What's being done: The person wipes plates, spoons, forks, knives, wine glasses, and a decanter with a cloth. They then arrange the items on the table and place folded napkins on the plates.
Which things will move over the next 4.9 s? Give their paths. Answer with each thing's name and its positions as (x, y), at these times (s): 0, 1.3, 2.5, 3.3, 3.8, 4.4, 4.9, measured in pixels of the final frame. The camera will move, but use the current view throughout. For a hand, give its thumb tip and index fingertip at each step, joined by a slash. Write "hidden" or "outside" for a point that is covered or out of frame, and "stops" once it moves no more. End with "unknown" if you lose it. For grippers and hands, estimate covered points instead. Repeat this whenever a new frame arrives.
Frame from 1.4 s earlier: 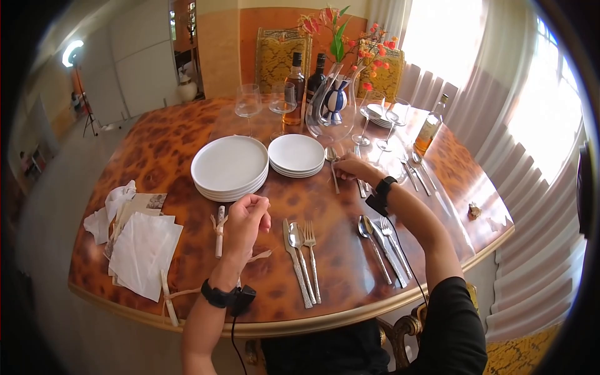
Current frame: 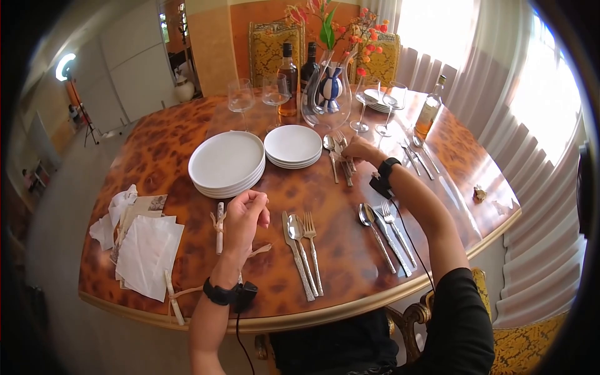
large white dinner plate: (226, 159) (226, 159) (233, 160) (271, 141) (479, 153) (498, 180) (498, 190)
beige folded cloth napkin: hidden (390, 181) (390, 181) (390, 181) (390, 181) (402, 186) (214, 146)
left hand: (264, 195)/(266, 201) (263, 195)/(266, 201) (237, 184)/(244, 186) (197, 181)/(193, 182) (213, 172)/(202, 163) (413, 196)/(406, 189) (221, 141)/(223, 139)
right hand: (344, 154)/(351, 157) (362, 144)/(371, 146) (258, 167)/(259, 179) (307, 142)/(304, 160) (495, 175)/(491, 181) (514, 207)/(511, 214) (511, 223)/(507, 226)

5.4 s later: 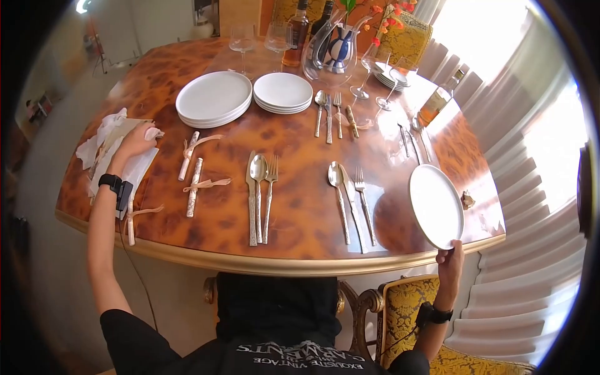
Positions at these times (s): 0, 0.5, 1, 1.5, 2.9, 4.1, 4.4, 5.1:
large white dinner plate: (436, 206) (420, 209) stops
large white dinner plate: (214, 96) (214, 96) (214, 96) (214, 96) (214, 96) (203, 95) (201, 76) (333, 149)
small white plate: (282, 89) (282, 89) (282, 89) (282, 89) (300, 96) (426, 209) stops
left hand: (153, 145)/(153, 125) (155, 130)/(151, 114) (196, 104)/(193, 109) (270, 116)/(274, 101) (275, 105)/(269, 101) (166, 97)/(170, 102) (156, 83)/(162, 88) (273, 135)/(281, 143)
right hand: (455, 239)/(451, 242) (441, 239)/(437, 243) (442, 237)/(436, 255) (445, 241)/(440, 255) (324, 98)/(323, 108) (441, 222)/(440, 238) (438, 222)/(442, 238) (389, 177)/(374, 176)

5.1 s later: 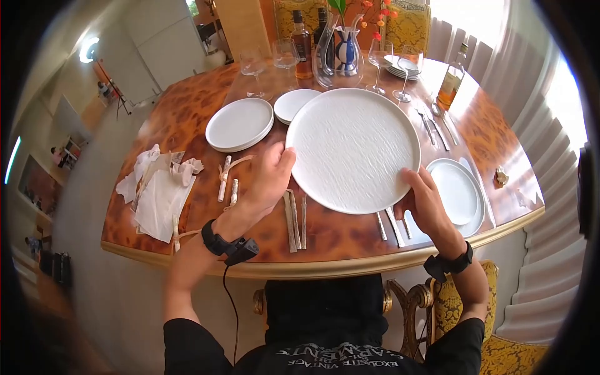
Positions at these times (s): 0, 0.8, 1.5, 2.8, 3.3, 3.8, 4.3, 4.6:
large white dinner plate: (352, 151) (407, 152) (363, 149) (292, 140) (353, 122) (408, 114) (398, 114) (396, 114)
left hand: (293, 148)/(303, 154) (296, 219)/(298, 203) (259, 143)/(284, 159) (243, 156)/(256, 158) (261, 159)/(272, 164) (264, 162)/(267, 173) stops
right hand: (408, 168)/(395, 170) (447, 176)/(437, 181) (411, 165)/(401, 171) (361, 161)/(345, 178) (399, 137)/(399, 148) (430, 126)/(430, 131) (417, 132)/(418, 137) (416, 136)/(417, 142)

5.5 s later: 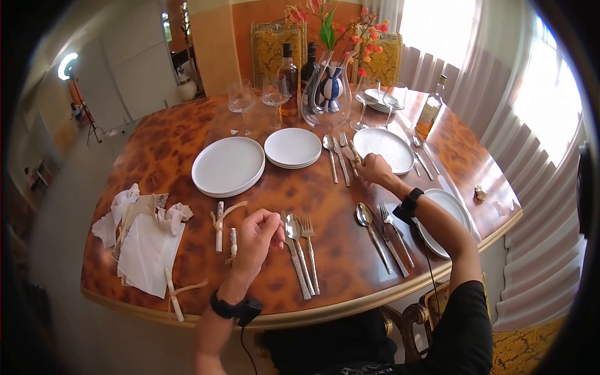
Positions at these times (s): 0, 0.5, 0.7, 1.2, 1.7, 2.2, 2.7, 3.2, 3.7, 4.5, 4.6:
large white dinner plate: (228, 165) (228, 165) (228, 165) (228, 165) (228, 165) (228, 165) (228, 165) (218, 170) (214, 164) (342, 253) (343, 251)
small white plate: (292, 146) (292, 146) (292, 146) (292, 146) (292, 146) (292, 146) (297, 146) (315, 125) (396, 144) (387, 146) (386, 146)
paper scroll tied with ribbon: (356, 157) (341, 159) (333, 160) (336, 154) (327, 163) stops
left hand: (277, 214)/(280, 225) (276, 213)/(279, 224) (276, 214)/(279, 225) (277, 215)/(280, 225) (277, 215)/(281, 225) (247, 188)/(250, 193) (198, 182)/(198, 191) (185, 183)/(191, 185) (174, 182)/(182, 183) (292, 239)/(296, 243) (293, 240)/(297, 244)
right hand: (359, 164)/(366, 174) (341, 161)/(352, 170) (337, 164)/(351, 172) (340, 165)/(350, 167) (327, 169)/(338, 177) (325, 142)/(327, 139) (319, 142)/(320, 146) (339, 131)/(335, 136) (414, 151)/(410, 156) (408, 152)/(409, 157) (407, 146)/(411, 146)

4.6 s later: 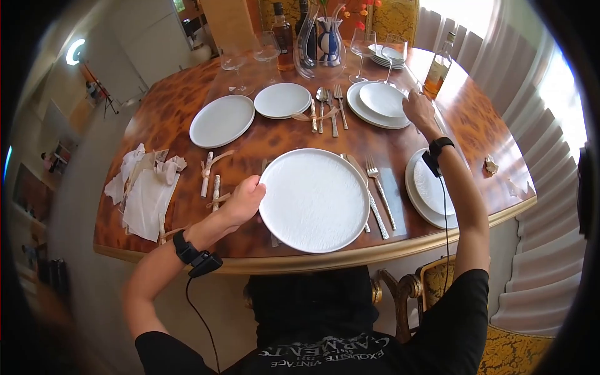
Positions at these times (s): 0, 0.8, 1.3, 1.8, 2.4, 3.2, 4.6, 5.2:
large white dinner plate: (314, 201) (302, 174) (371, 169) (362, 188) (353, 190) (369, 188) (299, 202) (296, 201)
silver table knife: (270, 206) (270, 206) (270, 206) (270, 206) (269, 212) (232, 209) (236, 212) (236, 212)
silver spoon: (275, 198) (275, 198) (275, 198) (275, 198) (272, 204) (235, 206) stops
silver fork: (286, 200) (286, 200) (286, 200) (286, 200) (286, 200) (286, 200) (238, 197) (247, 189)
left hand: (264, 186)/(270, 190) (249, 177)/(258, 179) (269, 210)/(266, 200) (274, 209)/(268, 198) (271, 202)/(260, 212) (238, 207)/(230, 213) (241, 181)/(234, 194) (219, 145)/(224, 154)
right hand: (404, 100)/(409, 101) (358, 159)/(349, 174) (417, 172)/(411, 169) (413, 180)/(403, 179) (408, 179)/(398, 179) (419, 181)/(409, 178) (341, 189)/(337, 196) (342, 188)/(346, 188)

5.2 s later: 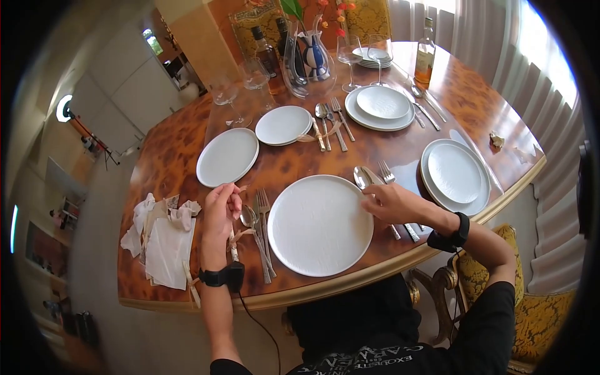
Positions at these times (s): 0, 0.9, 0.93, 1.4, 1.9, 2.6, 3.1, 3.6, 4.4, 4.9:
small white plate: (283, 125) (283, 125) (283, 125) (283, 124) (280, 127) (284, 121) (310, 185) (328, 227) (323, 231) (323, 231)
small white plate: hidden hidden hidden hidden (297, 124) (297, 124) (297, 124) (289, 124) (226, 113) (143, 188)
left hand: (232, 184)/(238, 192) (199, 180)/(204, 179) (199, 180)/(204, 180) (216, 157)/(216, 162) (270, 140)/(277, 148) (273, 139)/(273, 149) (265, 141)/(267, 150) (272, 141)/(271, 146) (203, 141)/(210, 139) (139, 220)/(146, 214)
right hand: (365, 202)/(368, 201) (384, 201)/(384, 208) (385, 202)/(384, 209) (312, 123)/(315, 129) (303, 114)/(304, 112) (311, 117)/(308, 121) (345, 167)/(341, 163) (363, 208)/(357, 200) (336, 186)/(343, 182) (252, 147)/(260, 147)

